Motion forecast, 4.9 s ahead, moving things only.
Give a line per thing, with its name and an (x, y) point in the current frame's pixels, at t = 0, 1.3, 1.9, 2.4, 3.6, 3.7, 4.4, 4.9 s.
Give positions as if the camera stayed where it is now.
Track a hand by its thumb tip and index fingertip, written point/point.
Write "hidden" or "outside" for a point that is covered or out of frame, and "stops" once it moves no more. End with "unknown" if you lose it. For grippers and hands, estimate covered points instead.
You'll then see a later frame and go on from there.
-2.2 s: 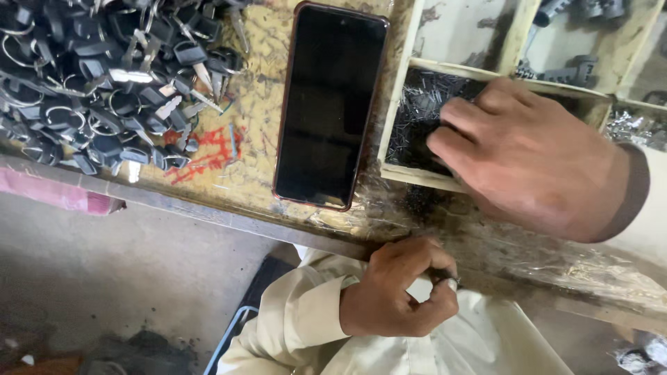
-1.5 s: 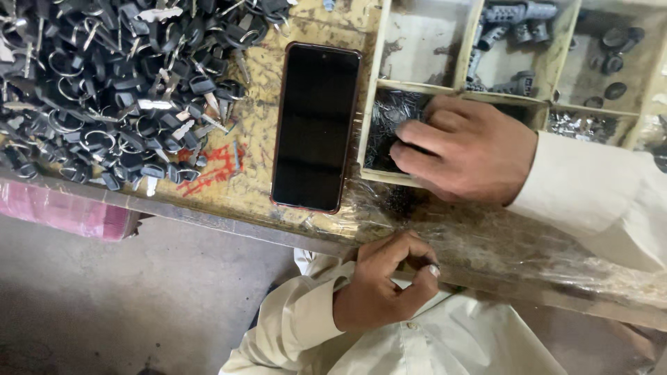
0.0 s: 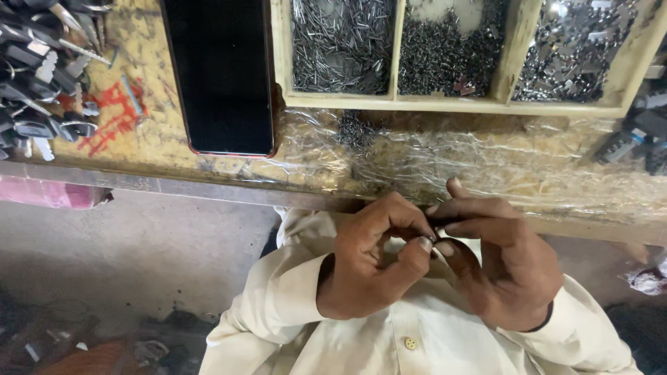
grey lock cylinder: hidden hidden (495, 269) (460, 249) (447, 285) (446, 285) hidden hidden
small metal lock part: (431, 241) (413, 244) (420, 263) (411, 261) (426, 272) (427, 268) hidden hidden
left hand: (426, 245)/(423, 241) (408, 246)/(414, 244) (411, 269)/(415, 263) (411, 261)/(419, 254) (415, 290)/(407, 277) (416, 288)/(407, 277) (425, 279)/(426, 273) (423, 248)/(428, 243)
right hand: (443, 240)/(465, 225) (443, 275)/(452, 258) (494, 273)/(505, 258) (455, 258)/(460, 233) (450, 304)/(444, 270) (456, 280)/(451, 263) outside (538, 159)/(502, 147)

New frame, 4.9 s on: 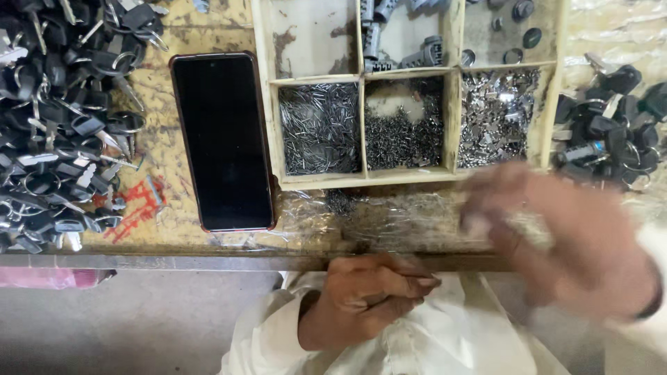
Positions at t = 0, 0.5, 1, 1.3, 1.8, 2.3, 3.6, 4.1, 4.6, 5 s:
grey lock cylinder: hidden (410, 266) (407, 287) (422, 323) (403, 289) (419, 277) (432, 292) (415, 296) (441, 331) (410, 300)
blue lock cap: hidden (444, 273) (408, 287) (412, 290) (418, 294) (431, 277) (437, 291) (424, 300) (445, 325) (417, 302)
black-headed keys on a ring: hidden hidden hidden hidden hidden (559, 227) (474, 277) (496, 206) stops
left hand: (414, 297)/(417, 292) (406, 283)/(404, 278) (396, 288)/(390, 266) (425, 324)/(409, 259) (412, 301)/(418, 284) (424, 282)/(432, 263) (429, 300)/(437, 272) (429, 317)/(440, 293) (435, 330)/(446, 305) (406, 315)/(423, 293)
right hand: (488, 214)/(455, 209) (463, 287)/(460, 260) (425, 286)/(420, 270) (437, 318)/(444, 317) (633, 113)/(645, 94) (544, 242)/(540, 220) (489, 301)/(477, 288) (537, 272)/(572, 242) (459, 324)/(467, 308) (500, 245)/(501, 202)

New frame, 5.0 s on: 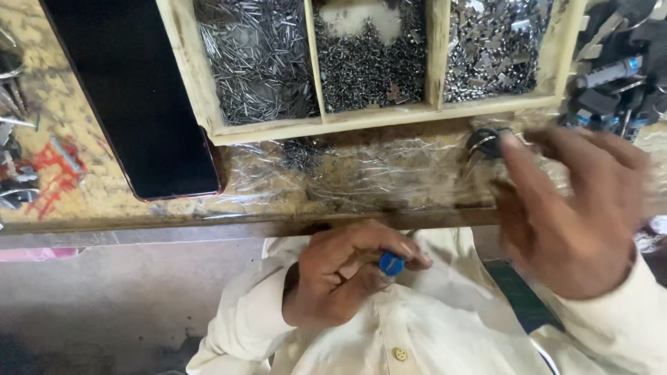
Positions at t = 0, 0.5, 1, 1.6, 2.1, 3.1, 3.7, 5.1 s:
grey lock cylinder: (386, 260) (375, 238) (373, 246) (480, 195) (502, 157) stops
blue lock cap: (392, 264) (381, 241) (379, 244) (499, 200) (520, 150) stops
black-headed keys on a ring: (486, 144) (490, 170) (454, 255) (521, 207) (541, 133) stops
small metal lock part: hidden hidden hidden hidden hidden (425, 277) (390, 264) (418, 247)
left hand: (381, 277)/(401, 251) (390, 254)/(394, 226) (393, 251)/(391, 219) (421, 268)/(385, 201) (420, 263)/(404, 217) (405, 279)/(415, 264) (381, 264)/(384, 254) (405, 255)/(407, 246)
right hand: (489, 192)/(494, 141) (517, 188)/(519, 174) (465, 259)/(463, 248) (523, 227)/(503, 197) (540, 72)/(539, 55) (448, 267)/(431, 226) (443, 169)/(434, 153) (437, 245)/(437, 231)

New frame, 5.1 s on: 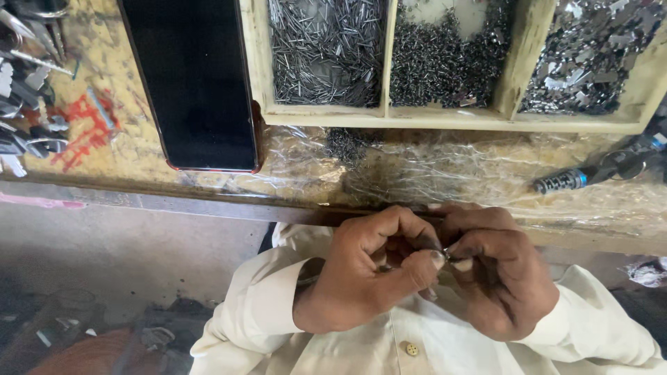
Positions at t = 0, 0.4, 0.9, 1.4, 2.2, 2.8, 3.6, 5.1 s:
small metal lock part: (444, 255) (449, 257) (431, 260) (411, 252) (426, 231) (419, 220) (400, 255) (440, 260)
left hand: (432, 262)/(432, 252) (430, 263)/(435, 251) (417, 268)/(418, 261) (402, 257)/(400, 240) (418, 242)/(418, 227) (413, 227)/(413, 215) (389, 254)/(400, 240) (433, 272)/(436, 259)
right hand: (461, 255)/(466, 242) (461, 253)/(471, 242) (459, 243)/(458, 236) (435, 237)/(420, 227) (427, 112)/(386, 84) (413, 59)/(402, 48) (503, 237)/(510, 235) (445, 273)/(464, 258)

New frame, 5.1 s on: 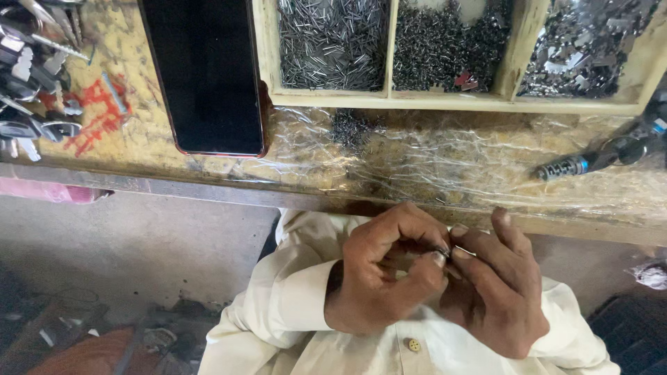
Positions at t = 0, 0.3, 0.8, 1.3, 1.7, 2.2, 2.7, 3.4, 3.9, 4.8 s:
grey lock cylinder: hidden hidden hidden hidden (435, 235) (455, 250) (455, 274) (445, 270) (435, 254) (419, 229)
small metal lock part: (442, 253) (448, 257) (435, 230) (439, 226) (422, 247) (432, 259) (433, 271) hidden hidden hidden
left hand: (435, 265)/(438, 252) (435, 262)/(436, 254) (428, 233)/(435, 223) (430, 229)/(438, 216) (417, 252)/(416, 241) (421, 265)/(419, 261) (416, 281)/(413, 270) (447, 269)/(445, 246) (428, 273)/(428, 264) (423, 241)/(406, 238)
right hand: (447, 268)/(466, 253) (459, 269)/(453, 249) outside outside (450, 237)/(450, 203) (471, 251)/(474, 233) (464, 270)/(485, 262) (458, 275)/(462, 272) outside (506, 233)/(520, 209)

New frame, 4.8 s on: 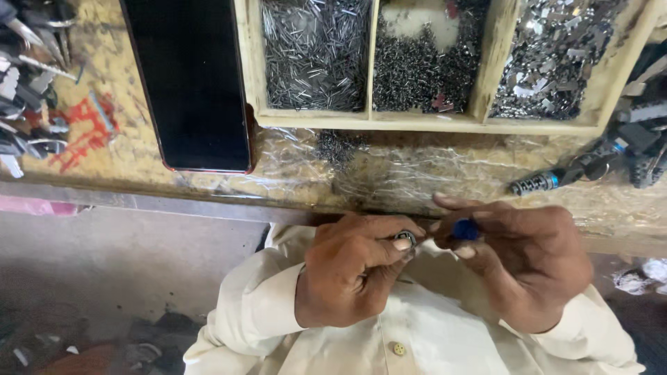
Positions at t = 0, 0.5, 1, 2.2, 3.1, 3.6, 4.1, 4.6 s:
grey lock cylinder: (404, 241) (405, 229) (411, 250) (420, 248) (437, 267) hidden hidden hidden
blue lock cap: (466, 230) (454, 240) (418, 251) (432, 250) hidden hidden hidden hidden
black-headed keys on a ring: hidden hidden hidden (556, 260) (450, 272) hidden hidden hidden
left hand: (408, 253)/(392, 250) (402, 244)/(401, 239) (380, 244)/(382, 227) (424, 260)/(434, 235) (417, 272)/(427, 240) (411, 274)/(408, 235) (429, 278)/(424, 237) (411, 270)/(405, 241)
right hand: (486, 244)/(499, 221) (449, 246)/(436, 205) (422, 258)/(434, 233) (545, 239)/(555, 220) (470, 279)/(449, 267) (559, 142)/(543, 102) (563, 204)/(556, 186) (496, 214)/(517, 203)

